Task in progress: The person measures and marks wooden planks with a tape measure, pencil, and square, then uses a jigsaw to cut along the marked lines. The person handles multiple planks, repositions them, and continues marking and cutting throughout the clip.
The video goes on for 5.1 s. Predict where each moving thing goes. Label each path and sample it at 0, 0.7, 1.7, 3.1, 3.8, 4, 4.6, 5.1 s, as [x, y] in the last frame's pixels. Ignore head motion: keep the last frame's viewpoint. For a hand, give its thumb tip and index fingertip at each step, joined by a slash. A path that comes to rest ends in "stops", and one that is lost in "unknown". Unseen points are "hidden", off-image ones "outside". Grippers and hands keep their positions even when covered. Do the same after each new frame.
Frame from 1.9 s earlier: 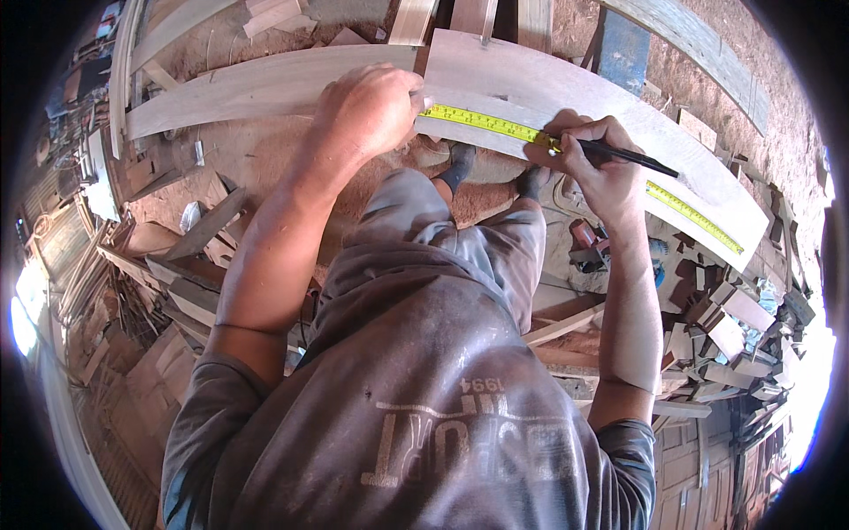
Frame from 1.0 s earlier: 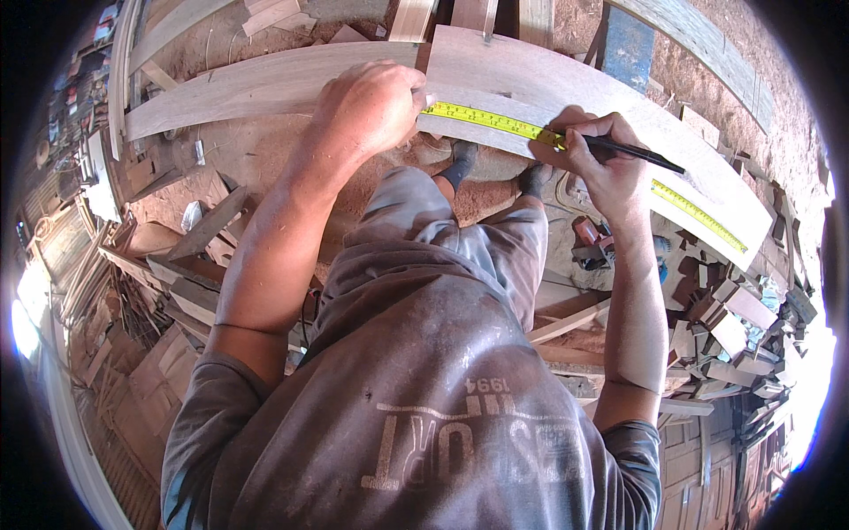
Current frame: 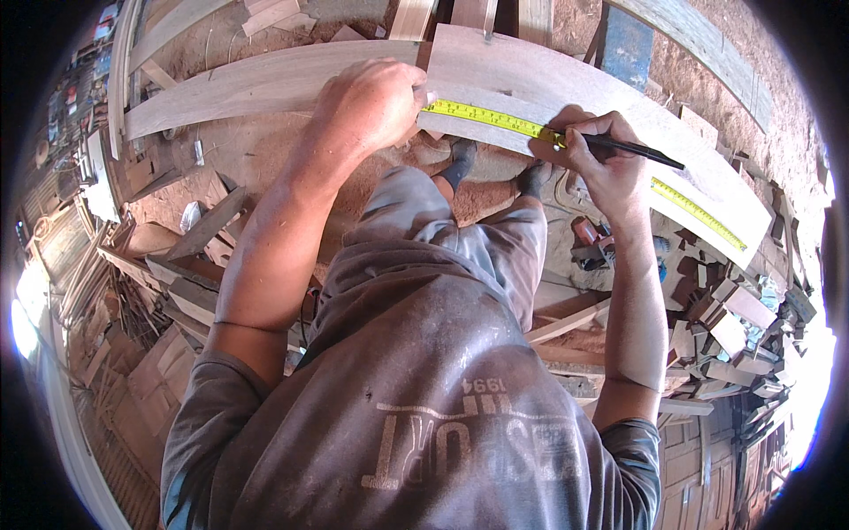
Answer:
yellow and black tape measure: [480, 115] [481, 116] [485, 115] [497, 120] [508, 120] stops
black pencil: [627, 148] [629, 145] [640, 137] [652, 166] [658, 167] [657, 166] stops
left hand: [429, 90]/[414, 82] [428, 89]/[414, 80] [427, 97]/[415, 86] [430, 98]/[417, 89] [442, 100]/[427, 98] stops
right hand: [568, 135]/[575, 136] [570, 130]/[581, 133] [585, 121]/[591, 119] [609, 144]/[614, 139] stops

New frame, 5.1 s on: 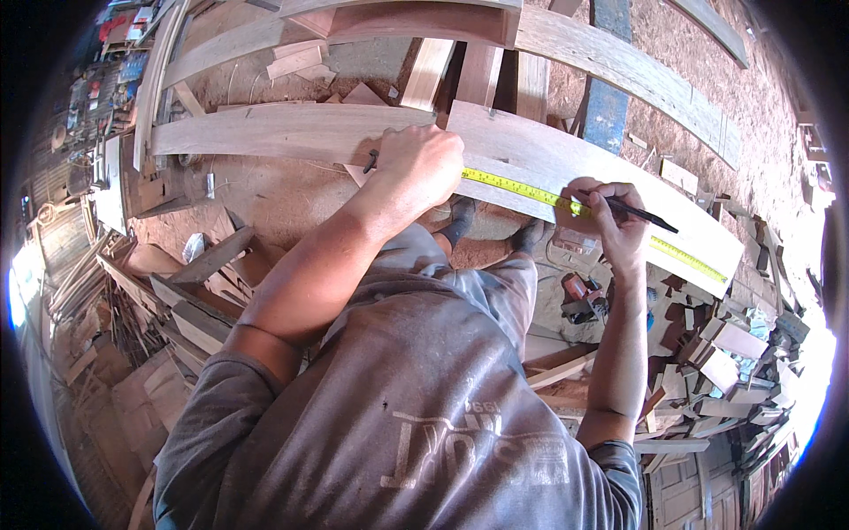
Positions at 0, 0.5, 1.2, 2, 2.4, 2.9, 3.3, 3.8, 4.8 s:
yellow and black tape measure: [504, 184] [487, 179] [483, 177] [504, 183] [426, 154] [347, 121] [356, 137] [351, 144] [351, 144]
black pencil: [630, 211] [591, 197] [566, 185] [623, 204] [659, 337] hidden hidden hidden [596, 239]
metal try square with black handle: hidden hidden hidden hidden hidden [526, 453] [499, 439] [633, 317] [544, 178]
left hand: [443, 167]/[441, 167] [441, 168]/[439, 169] [442, 170]/[442, 168] [442, 165]/[441, 164] [449, 161]/[442, 143] [376, 119]/[359, 98] [378, 143]/[366, 115] [498, 266]/[496, 243] [560, 215]/[561, 212]
right hand: [592, 197]/[596, 194] [544, 187]/[551, 183] [527, 181]/[534, 179] [593, 183]/[594, 182] [654, 300]/[654, 297] [571, 420]/[574, 420] [493, 435]/[504, 437] [584, 338]/[605, 329] [585, 249]/[574, 231]

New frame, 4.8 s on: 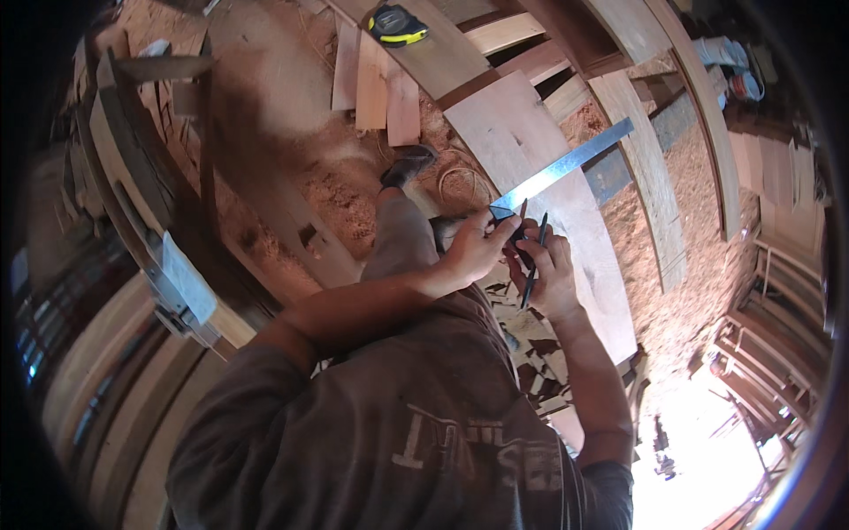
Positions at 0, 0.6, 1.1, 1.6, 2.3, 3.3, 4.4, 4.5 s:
black pencil: [535, 261] [538, 266] [540, 265] [571, 233] [628, 133] [528, 256] [492, 210] [487, 205]
metal try square with black handle: [541, 180] [541, 185] [544, 185] [545, 181] [539, 186] [522, 158] [546, 139] [538, 142]
left hand: [517, 221]/[516, 220] [521, 222]/[522, 215] [520, 221]/[519, 217] [521, 220]/[519, 217] [522, 214]/[520, 218] [505, 189]/[505, 189] [491, 184]/[492, 181] [485, 183]/[488, 181]
right hand: [516, 263]/[524, 241] [521, 255]/[530, 245] [519, 255]/[528, 245] [546, 210]/[541, 205] [596, 131]/[592, 133] [513, 242]/[513, 226] [489, 182]/[487, 168] [479, 201]/[477, 183]

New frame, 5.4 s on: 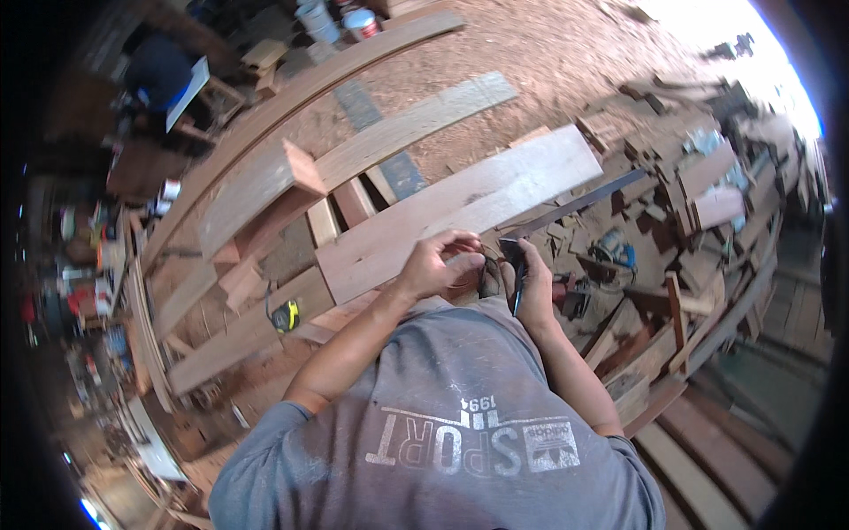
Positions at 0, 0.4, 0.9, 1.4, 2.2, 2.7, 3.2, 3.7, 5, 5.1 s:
black pencil: [517, 289] [539, 320] [539, 294] [545, 288] [557, 233] [550, 242] [587, 240] [586, 225] stops
metal try square with black handle: [554, 216] [565, 287] [556, 264] [562, 260] [581, 206] [569, 189] [569, 186] [567, 184] [580, 178] [581, 178]
left hand: [480, 259]/[476, 239] [475, 223]/[459, 177] [532, 207]/[529, 145] [538, 191]/[547, 134] [563, 205]/[565, 171] [557, 191]/[554, 183] [557, 188]/[554, 181] [557, 188]/[553, 181] [571, 181]/[566, 174] [572, 181]/[567, 173]
right hand: [506, 265]/[517, 241] [526, 298]/[532, 291] [529, 283]/[533, 271] [540, 273]/[541, 264] [560, 213]/[566, 204] [553, 221]/[555, 210] [589, 215]/[582, 207] [586, 202]/[578, 194] [590, 208]/[583, 199] [591, 207]/[584, 198]

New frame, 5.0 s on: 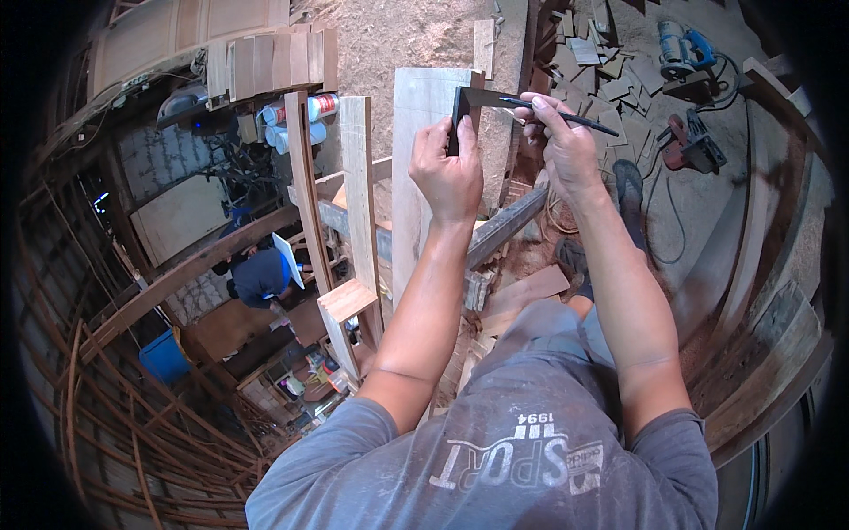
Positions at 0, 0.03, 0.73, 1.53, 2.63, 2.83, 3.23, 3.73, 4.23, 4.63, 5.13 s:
black pencil: [562, 115] [563, 115] [533, 89] [550, 257] [429, 319] [431, 302] [425, 295] [410, 291] [382, 273] stops
metal try square with black handle: [475, 98] [474, 96] [466, 96] [513, 233] [450, 341] [455, 323] [449, 313] stops
left hand: [466, 122]/[455, 119] [465, 120]/[455, 118] [467, 116]/[457, 114] [513, 267]/[508, 247] [479, 311]/[485, 289] [465, 296]/[468, 289] [446, 286]/[445, 314] [432, 282]/[437, 316] [422, 273]/[439, 313] stops
right hand: [537, 102]/[523, 98] [537, 100]/[523, 96] [506, 78]/[489, 79] [511, 244]/[520, 224] [438, 327]/[429, 323] [446, 309]/[436, 312] [441, 304]/[432, 304] [423, 302]/[416, 297] [395, 287]/[386, 275] stops

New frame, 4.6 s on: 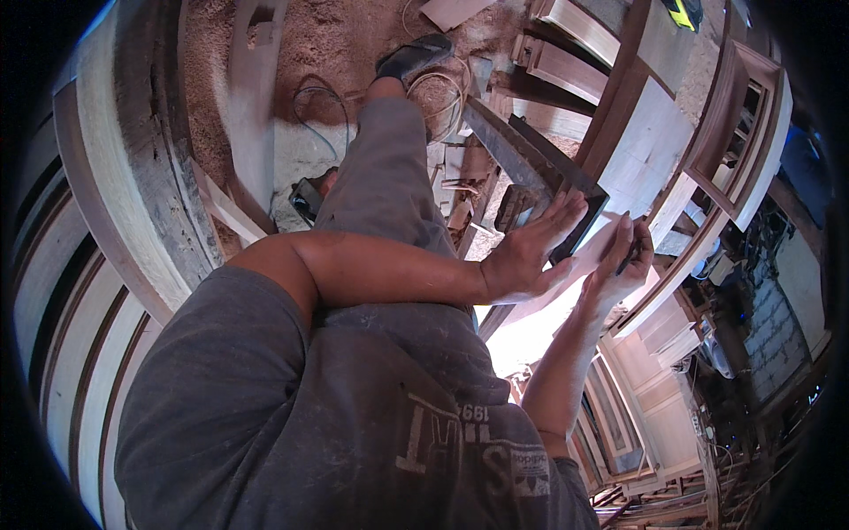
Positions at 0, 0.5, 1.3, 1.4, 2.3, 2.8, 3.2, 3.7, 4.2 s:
black pencil: [630, 253] [631, 257] [694, 211] [681, 192] [692, 91] [717, 110] [692, 101] [625, 106] [658, 231]
metal try square with black handle: [573, 175] [573, 173] [573, 171] [574, 171] [575, 169] [592, 142] [593, 143] [584, 134] [491, 71]
left hand: [566, 262]/[580, 196] [565, 262]/[582, 196] [573, 259]/[584, 195] [574, 260]/[585, 196] [576, 256]/[588, 194] [593, 231]/[603, 160] [593, 232]/[601, 159] [589, 229]/[602, 159] [506, 89]/[502, 61]
right hand: [629, 222]/[636, 223] [631, 222]/[633, 222] [708, 213]/[690, 177] [682, 183]/[660, 157] [632, 112]/[643, 104] [665, 101]/[664, 91] [641, 101]/[642, 93] [625, 119]/[635, 116] [647, 222]/[619, 227]

